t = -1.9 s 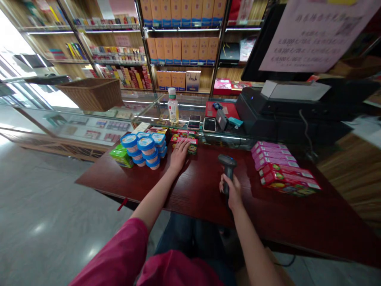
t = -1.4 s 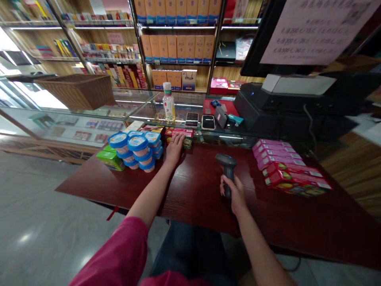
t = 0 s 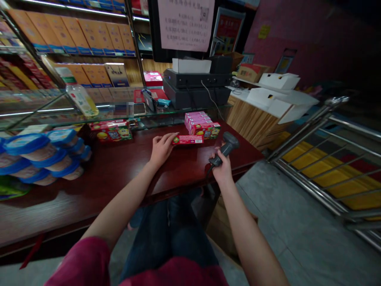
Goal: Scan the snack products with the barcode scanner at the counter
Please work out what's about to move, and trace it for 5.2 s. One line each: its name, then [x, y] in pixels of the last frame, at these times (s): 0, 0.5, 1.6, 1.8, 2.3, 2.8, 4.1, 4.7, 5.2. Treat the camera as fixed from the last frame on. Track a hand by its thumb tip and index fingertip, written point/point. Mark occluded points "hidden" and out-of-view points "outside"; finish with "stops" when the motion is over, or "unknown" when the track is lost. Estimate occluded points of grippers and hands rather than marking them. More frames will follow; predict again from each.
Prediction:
black handheld barcode scanner: [225, 149] [172, 144] [159, 140] [156, 141] [158, 140] [192, 134] [178, 149] [168, 150] [168, 147]
red snack box: [187, 141] [147, 135] [115, 140] [115, 138] [115, 139] [110, 136] stops
red snack box: [207, 131] [207, 131] [207, 131] [207, 131] [207, 131] [207, 131] [150, 141] [143, 141] [120, 144]
left hand: [172, 144]/[177, 134] [133, 142]/[137, 132] [115, 147]/[117, 132] [116, 143]/[117, 130] [115, 143]/[114, 131] [142, 147]/[144, 133] [139, 148]/[143, 137] [128, 149]/[133, 138] [101, 153]/[108, 140]
right hand: [215, 151]/[219, 149] [165, 150]/[168, 145] [154, 145]/[158, 143] [151, 145]/[154, 142] [154, 144]/[157, 143] [182, 139]/[190, 139] [171, 156]/[176, 152] [160, 160]/[165, 152] [159, 152]/[166, 148]

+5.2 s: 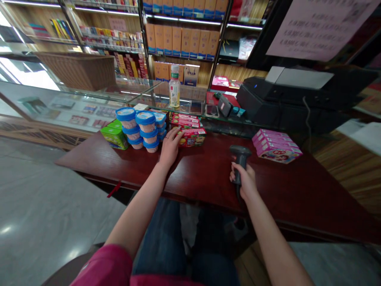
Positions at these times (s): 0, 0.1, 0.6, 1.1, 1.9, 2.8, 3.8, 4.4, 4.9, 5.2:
black handheld barcode scanner: [240, 160] [237, 154] [229, 145] [258, 148] [328, 177] [250, 159] [224, 152] [225, 152] [278, 157] [314, 167]
red snack box: [191, 137] [189, 138] [187, 137] [187, 137] [184, 130] stops
pink snack box: [280, 154] [280, 154] [280, 154] [280, 154] [288, 152] [223, 141] [186, 147] [183, 141] stops
left hand: [176, 139]/[185, 131] [174, 139]/[183, 129] [186, 144]/[191, 130] [192, 147]/[194, 130] [268, 155]/[279, 143] [210, 143]/[216, 137] [172, 149]/[180, 138] [179, 146]/[185, 136] [206, 157]/[219, 150] [261, 161]/[275, 149]
right hand: [231, 161]/[234, 159] [228, 157]/[231, 154] [221, 150]/[224, 147] [243, 151]/[251, 152] [315, 173]/[321, 172] [240, 166]/[242, 161] [215, 157]/[218, 151] [218, 156]/[220, 152] [266, 159]/[274, 160] [301, 163]/[308, 164]

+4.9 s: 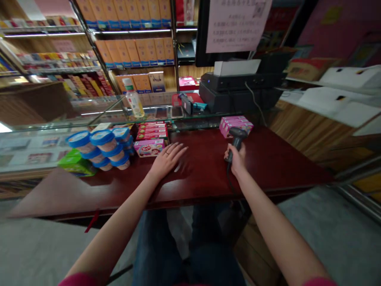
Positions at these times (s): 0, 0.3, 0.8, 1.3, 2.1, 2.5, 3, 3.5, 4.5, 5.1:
black handheld barcode scanner: [236, 140] [267, 139] [266, 139] [231, 146] [217, 151] [214, 149] [185, 148] [231, 133] [266, 134] [247, 143]
pink snack box: [239, 128] [239, 128] [243, 133] [202, 140] [195, 141] [182, 159] [154, 156] [150, 154] [148, 150] [148, 150]
pink snack box: [236, 121] [236, 121] [236, 121] [236, 121] [236, 121] [236, 121] [236, 121] [236, 121] [238, 127] [217, 135]
left hand: [178, 158]/[187, 147] [228, 146]/[235, 133] [230, 136]/[235, 128] [191, 143]/[197, 137] [185, 146]/[191, 138] [167, 159]/[175, 151] [141, 162]/[144, 151] [154, 163]/[162, 149] [228, 131]/[232, 123] [207, 137]/[211, 132]
right hand: [228, 144]/[235, 143] [256, 139]/[263, 138] [258, 139]/[262, 137] [227, 149]/[228, 145] [210, 156]/[214, 151] [206, 150]/[211, 148] [177, 149]/[182, 147] [223, 137]/[228, 135] [261, 130]/[262, 131] [242, 146]/[240, 143]

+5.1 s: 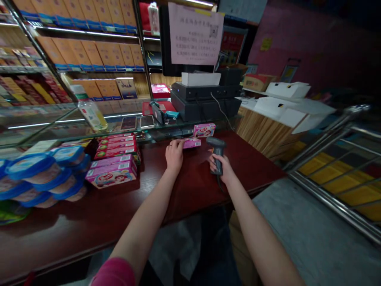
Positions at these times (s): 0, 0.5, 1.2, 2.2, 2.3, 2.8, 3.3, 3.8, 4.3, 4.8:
black handheld barcode scanner: [217, 151] [204, 160] [178, 168] [190, 150] [198, 147] [226, 136] [225, 136] [208, 153] [201, 160] [202, 159]
pink snack box: [190, 144] [175, 151] [147, 192] [108, 184] stops
pink snack box: [204, 130] [204, 130] [204, 130] [204, 130] [204, 130] [206, 130] [208, 133] [187, 142] [181, 151] [180, 166]
left hand: [180, 147]/[184, 141] [165, 155]/[169, 147] [134, 194]/[139, 181] [146, 186]/[154, 169] [163, 177]/[174, 163] [201, 139]/[206, 128] [201, 135]/[204, 131] [180, 147]/[183, 141] [171, 156]/[175, 150] [169, 171]/[174, 160]
right hand: [213, 154]/[211, 151] [198, 165]/[198, 162] [171, 168]/[174, 166] [189, 143]/[185, 149] [199, 140]/[194, 146] [226, 130]/[226, 135] [226, 130]/[225, 134] [210, 148]/[201, 154] [204, 155]/[197, 162] [204, 152]/[197, 159]

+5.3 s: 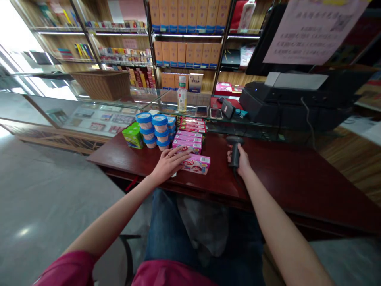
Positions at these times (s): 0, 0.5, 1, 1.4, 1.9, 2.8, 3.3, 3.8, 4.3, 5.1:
black handheld barcode scanner: [235, 148] [237, 150] [260, 154] [280, 154] [270, 148] [312, 150] [312, 151] [312, 150] [312, 151] [264, 148]
pink snack box: [195, 164] [182, 155] [201, 169] [246, 155] [243, 139] [262, 144] [277, 137] [279, 137] stops
left hand: [183, 164]/[191, 155] [174, 157]/[170, 139] [185, 171]/[190, 163] [231, 155]/[236, 152] [231, 141]/[238, 135] [250, 143]/[256, 138] [270, 137]/[276, 133] [270, 142]/[278, 132] [269, 142]/[278, 131] [231, 159]/[248, 151]
right hand: [239, 141]/[230, 146] [237, 145]/[231, 148] [258, 150]/[257, 149] [282, 148]/[276, 150] [268, 149]/[263, 147] [310, 146]/[313, 151] [313, 147]/[315, 152] [311, 146]/[314, 152] [311, 146]/[313, 152] [263, 148]/[258, 146]

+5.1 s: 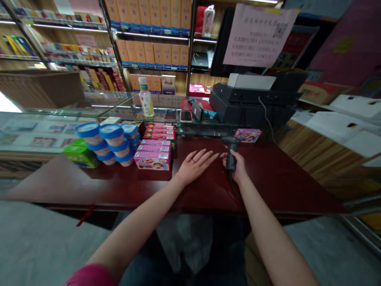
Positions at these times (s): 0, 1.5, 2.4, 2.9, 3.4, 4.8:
black handheld barcode scanner: [232, 150] [237, 154] [258, 152] [279, 148] [280, 147] [192, 157]
pink snack box: [152, 160] [211, 153] [215, 149] [253, 145] [255, 137] [245, 151]
left hand: [202, 166]/[217, 155] [198, 157]/[205, 150] [204, 150]/[209, 145] [239, 146]/[246, 142] [244, 139]/[249, 135] [153, 160]/[151, 145]
right hand: [231, 151]/[227, 149] [238, 152]/[231, 153] [254, 149]/[254, 152] [277, 147]/[282, 151] [278, 144]/[284, 149] [196, 166]/[191, 162]

